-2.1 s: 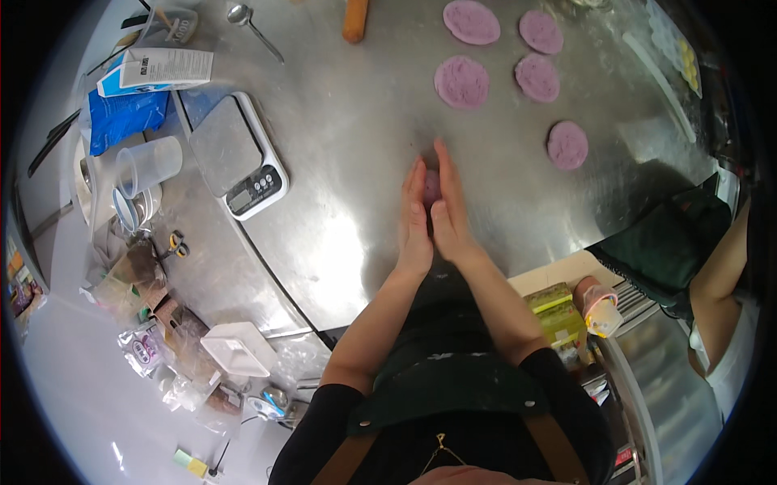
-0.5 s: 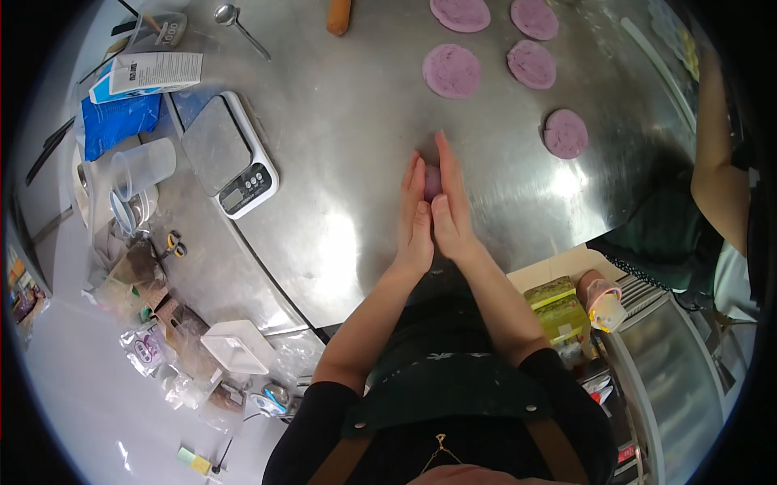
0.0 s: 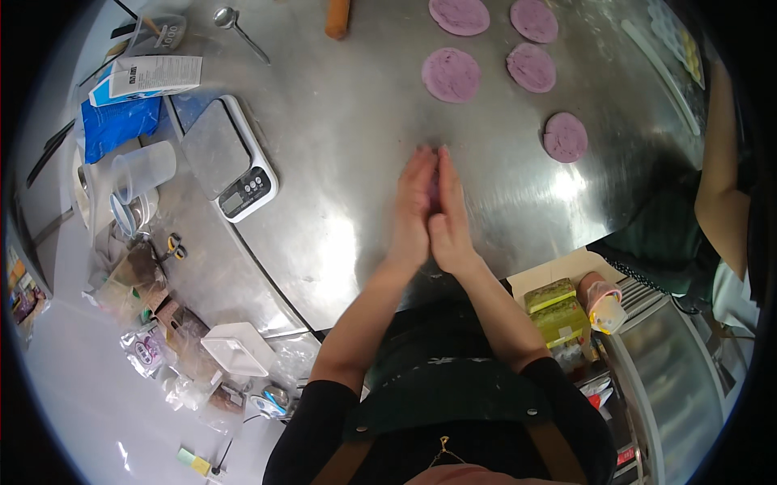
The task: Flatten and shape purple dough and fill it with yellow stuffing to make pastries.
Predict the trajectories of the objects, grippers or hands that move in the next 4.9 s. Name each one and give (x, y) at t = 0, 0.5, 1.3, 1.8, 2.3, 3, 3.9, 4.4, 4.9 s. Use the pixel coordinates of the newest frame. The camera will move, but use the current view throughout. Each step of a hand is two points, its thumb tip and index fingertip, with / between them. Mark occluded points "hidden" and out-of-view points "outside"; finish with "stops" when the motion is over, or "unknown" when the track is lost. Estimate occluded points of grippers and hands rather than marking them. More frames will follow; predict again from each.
left hand: (410, 189)/(414, 150) (406, 204)/(414, 161) (430, 201)/(434, 160) (426, 206)/(433, 165) (413, 191)/(421, 151) (423, 203)/(429, 158) (421, 193)/(426, 148) (429, 195)/(435, 153) (424, 190)/(430, 151)
right hand: (443, 205)/(458, 148) (448, 203)/(457, 149) (452, 216)/(464, 159) (442, 212)/(454, 153) (449, 203)/(463, 148) (438, 209)/(452, 152) (452, 203)/(466, 148) (449, 200)/(460, 146) (456, 208)/(473, 153)

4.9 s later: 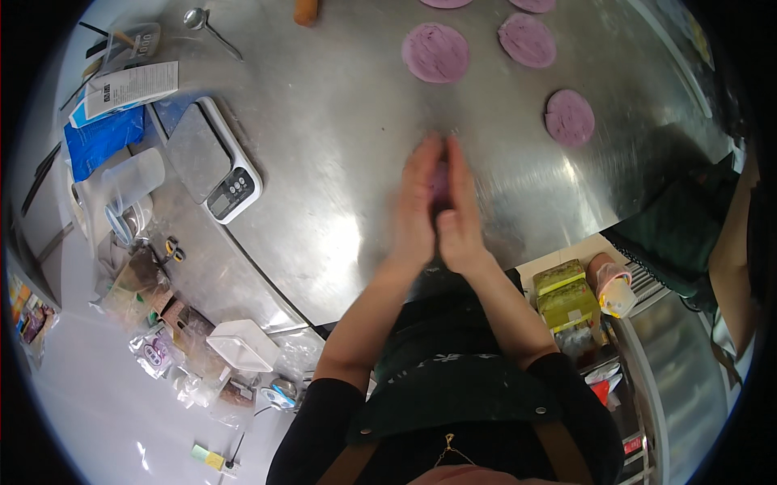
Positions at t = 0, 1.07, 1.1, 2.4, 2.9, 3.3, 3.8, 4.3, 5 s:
purple dough ball: (439, 183) (441, 178) (440, 180) (448, 185) (450, 190) (454, 190) (444, 177) stops
left hand: (413, 182)/(421, 137) (430, 183)/(429, 132) (429, 186)/(431, 137) (435, 187)/(441, 143) (419, 188)/(437, 147) (423, 188)/(443, 146) (430, 195)/(442, 147) (420, 183)/(424, 137) (426, 179)/(437, 138)
right hand: (449, 199)/(467, 138) (437, 206)/(460, 140) (437, 206)/(460, 140) (450, 202)/(467, 142) (458, 201)/(476, 141) (462, 204)/(482, 146) (444, 201)/(463, 138) (453, 198)/(468, 136) (463, 204)/(481, 141)

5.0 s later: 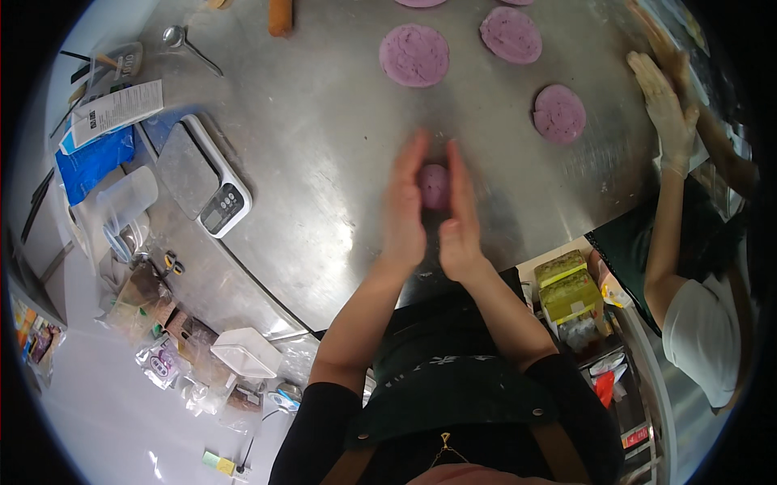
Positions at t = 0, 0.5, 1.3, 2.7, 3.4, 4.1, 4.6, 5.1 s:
purple dough ball: (435, 186) (442, 188) (448, 192) (436, 173) (441, 186) (435, 201) (419, 206) (421, 211)
left hand: (409, 186)/(421, 142) (429, 207)/(427, 152) (434, 199)/(437, 149) (413, 191)/(424, 138) (432, 197)/(435, 146) (425, 218)/(425, 168) (408, 221)/(406, 169) (399, 218)/(409, 170)
right hand: (449, 210)/(466, 143) (451, 199)/(462, 133) (456, 210)/(474, 145) (432, 197)/(445, 132) (442, 200)/(455, 135) (435, 215)/(447, 151) (418, 220)/(429, 157) (428, 224)/(444, 162)

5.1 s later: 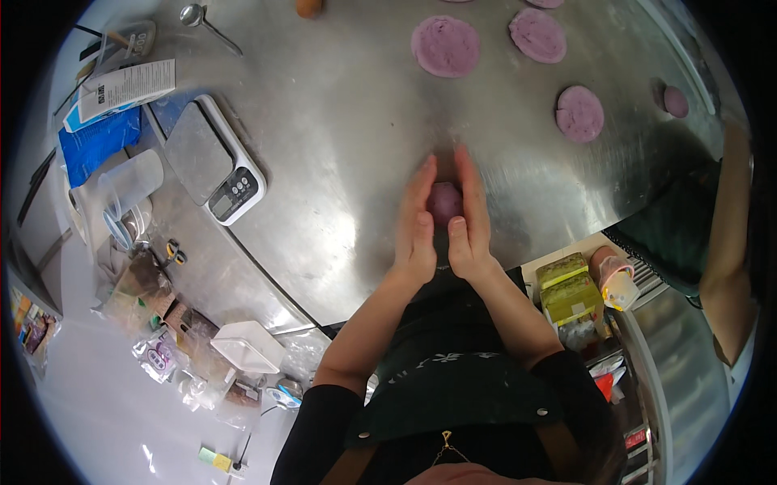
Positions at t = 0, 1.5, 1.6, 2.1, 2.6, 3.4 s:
left hand: (424, 207)/(431, 161) (433, 209)/(441, 161) (428, 206)/(437, 160) (439, 206)/(447, 158) (428, 202)/(439, 157) (428, 202)/(437, 155)
right hand: (451, 215)/(467, 154) (460, 208)/(471, 152) (463, 215)/(478, 160) (452, 203)/(467, 152) (460, 221)/(478, 166) (459, 224)/(483, 167)

